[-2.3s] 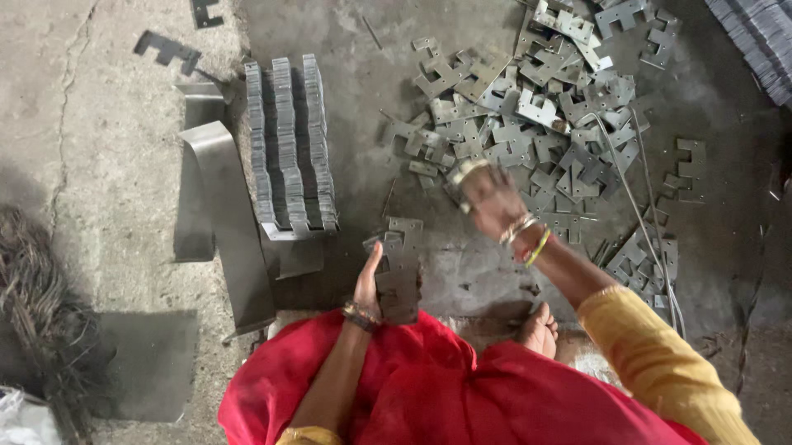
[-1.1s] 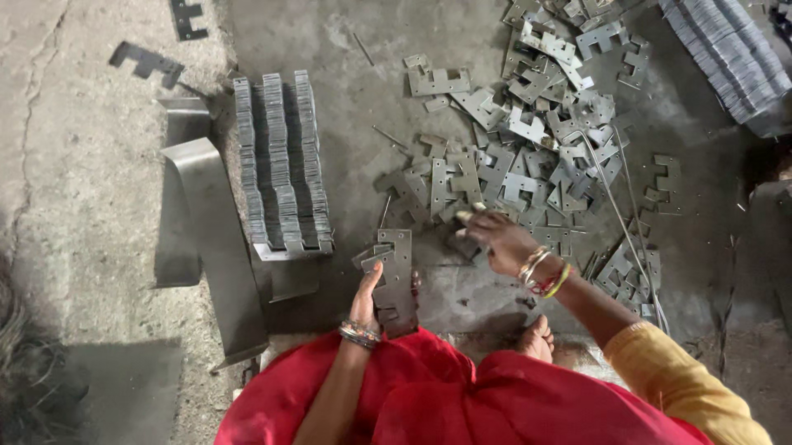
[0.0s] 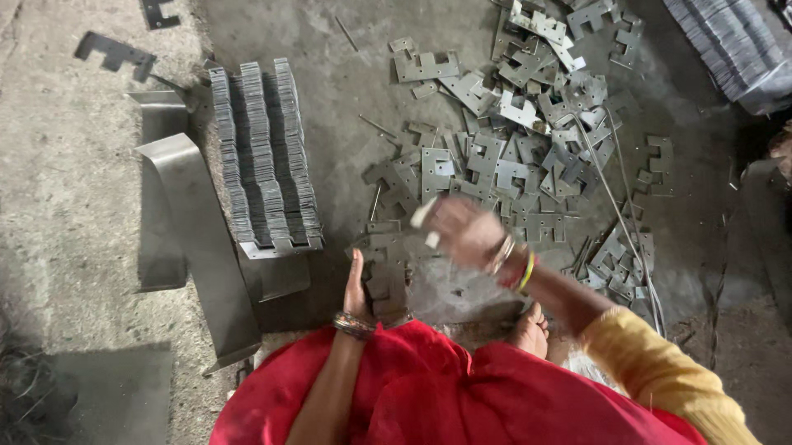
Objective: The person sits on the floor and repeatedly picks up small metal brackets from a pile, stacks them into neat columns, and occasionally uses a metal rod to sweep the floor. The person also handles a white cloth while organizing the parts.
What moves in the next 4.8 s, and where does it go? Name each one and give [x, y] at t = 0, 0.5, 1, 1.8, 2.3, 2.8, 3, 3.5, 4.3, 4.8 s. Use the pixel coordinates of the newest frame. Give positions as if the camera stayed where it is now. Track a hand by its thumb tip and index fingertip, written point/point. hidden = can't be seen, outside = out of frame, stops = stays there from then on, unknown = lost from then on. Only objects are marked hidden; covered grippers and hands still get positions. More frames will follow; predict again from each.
left hand: [355, 251]/[387, 251] [364, 250]/[394, 252] [366, 253]/[393, 258] [395, 278]/[396, 264] [398, 279]/[393, 260] [398, 279]/[391, 259] [399, 277]/[394, 260] [405, 272]/[407, 261] [349, 254]/[383, 253] [364, 265]/[401, 265]
right hand: [442, 228]/[432, 213] [482, 194]/[484, 178] [522, 198]/[504, 167] [515, 206]/[527, 173] [478, 241]/[510, 207] [466, 256]/[488, 210] [463, 255]/[476, 224] [462, 252]/[459, 231] [490, 216]/[479, 187] [435, 204]/[456, 177]

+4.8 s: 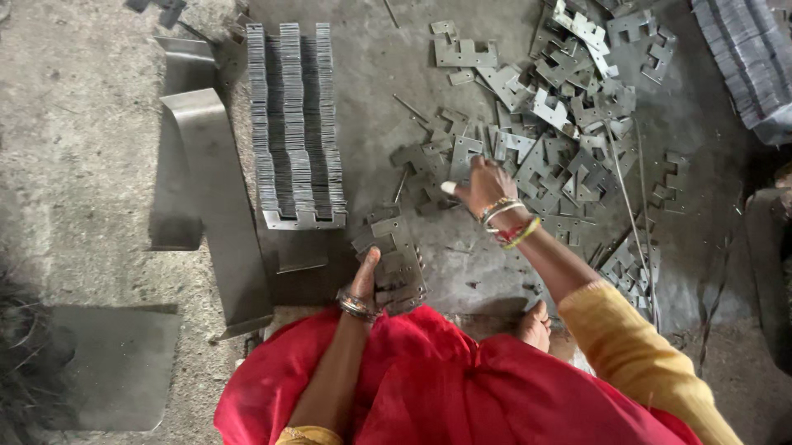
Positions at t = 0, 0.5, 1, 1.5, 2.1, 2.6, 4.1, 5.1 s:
left hand: [373, 247]/[408, 251] [373, 243]/[395, 243] [379, 242]/[396, 241] [366, 236]/[374, 227] [376, 237]/[398, 239] [378, 241]/[396, 238] [374, 239]/[406, 244] [368, 242]/[398, 243]
right hand: [450, 193]/[472, 168] [455, 200]/[465, 187] [415, 191]/[444, 164] [449, 198]/[485, 156] [469, 193]/[504, 161] [436, 214]/[446, 198] [477, 177]/[454, 159] [499, 196]/[484, 189]

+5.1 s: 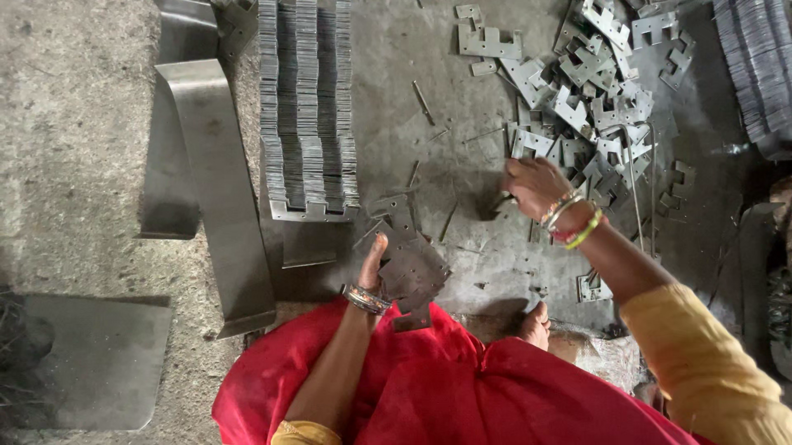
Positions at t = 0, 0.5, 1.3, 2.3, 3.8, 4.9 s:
bunch of E-shaped metal plates: [407, 263] [391, 264] [406, 255] [457, 241] [469, 236] [330, 214]
left hand: [378, 236]/[408, 238] [357, 244]/[386, 239] [407, 238]/[421, 236] [419, 194]/[438, 187] [438, 260]/[441, 198] [306, 247]/[265, 187]
right hand: [517, 196]/[502, 188] [462, 210]/[459, 202] [441, 251]/[449, 206] [476, 252]/[491, 211] [477, 261]/[502, 208] [370, 234]/[380, 183]

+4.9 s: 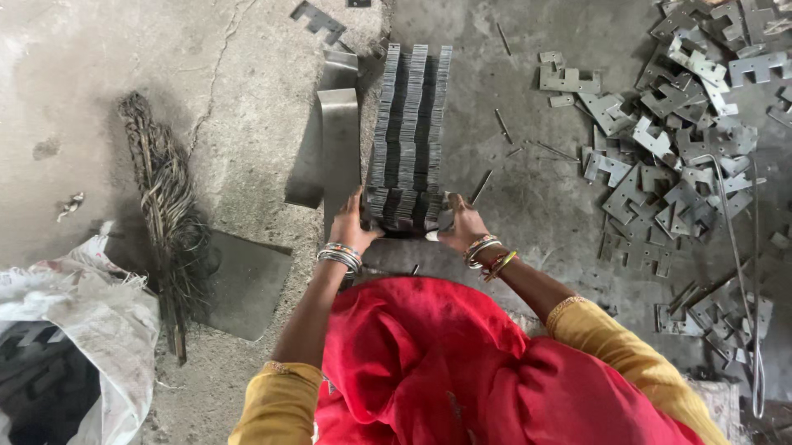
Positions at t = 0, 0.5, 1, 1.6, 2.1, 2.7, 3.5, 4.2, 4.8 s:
long bent metal rod: [745, 278] [745, 278] [745, 278] [745, 278] [768, 260] outside [765, 112] [748, 105] [694, 155]
pile of loose metal plates: [668, 142] [668, 142] [668, 142] [668, 142] [668, 142] [668, 142] [671, 122] [649, 152] [655, 155]
left hand: [383, 233]/[359, 181] [394, 218]/[354, 168] [403, 222]/[356, 175] [424, 212]/[385, 188] [478, 342]/[470, 333] [490, 286]/[486, 280] [478, 265]/[472, 264] [483, 256]/[480, 252] [490, 247]/[486, 244]
right hand: [436, 234]/[448, 192] [436, 220]/[456, 185] [435, 235]/[461, 189] [657, 269]/[676, 260] [756, 336]/outside [778, 279]/outside [708, 173]/[715, 179] [697, 166]/[734, 149] [685, 246]/[702, 228]

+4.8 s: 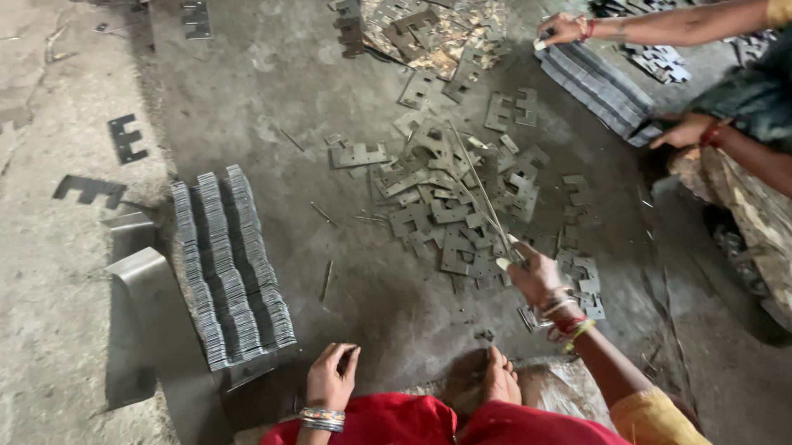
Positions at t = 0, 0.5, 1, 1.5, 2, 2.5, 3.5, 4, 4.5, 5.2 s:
long bent metal rod: [478, 198] [567, 144] [494, 150] [475, 126] [483, 233] [611, 218] [549, 236] [494, 131] [426, 37] [495, 184]
pile of loose metal plates: [458, 198] [465, 197] [457, 198] [447, 189] [473, 220] [481, 222] [479, 238] [451, 240] stops
left hand: [357, 350]/[353, 347] [357, 349]/[353, 346] [357, 351]/[353, 347] [351, 348]/[348, 346] [367, 346]/[362, 345] [367, 347]/[362, 344] [374, 350]/[369, 348] [391, 347]/[389, 338] [398, 350]/[394, 342] [386, 329]/[384, 323]
right hand: [513, 265]/[517, 243] [554, 191]/[571, 181] [515, 213]/[521, 196] [495, 178]/[496, 175] [501, 334]/[510, 301] [593, 273]/[604, 271] [564, 340]/[575, 306] [506, 181]/[512, 158] [429, 74]/[433, 73] [535, 234]/[539, 219]

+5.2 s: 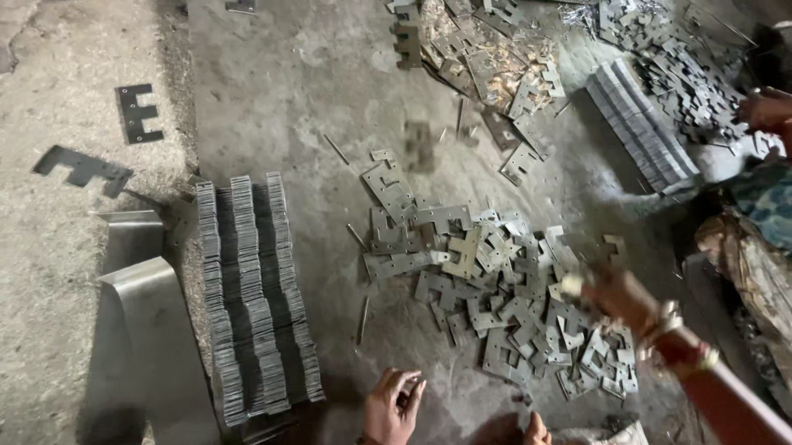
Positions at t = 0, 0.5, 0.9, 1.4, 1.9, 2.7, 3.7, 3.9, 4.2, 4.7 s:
long bent metal rod: [532, 229] [565, 176] [528, 224] [501, 69] [525, 150] [510, 125] [454, 116] [473, 173] [528, 300] [578, 319]
pile of loose metal plates: [501, 284] [501, 284] [501, 284] [501, 284] [501, 284] [501, 284] [501, 284] [501, 284] [510, 269] [546, 281]
left hand: [420, 381]/[416, 373] [424, 385]/[419, 377] [424, 387]/[420, 378] [422, 394]/[417, 387] [422, 388]/[418, 380] [432, 387]/[426, 380] [427, 388]/[421, 381] [427, 390]/[420, 384] [440, 395]/[434, 389] [452, 411]/[448, 403]
right hand: [576, 290]/[575, 273] [575, 240]/[586, 219] [567, 311]/[572, 283] [512, 126]/[517, 109] [558, 205]/[556, 194] [528, 201]/[554, 175] [483, 173]/[485, 159] [518, 234]/[515, 218] [610, 384]/[604, 354] [617, 384]/[626, 363]

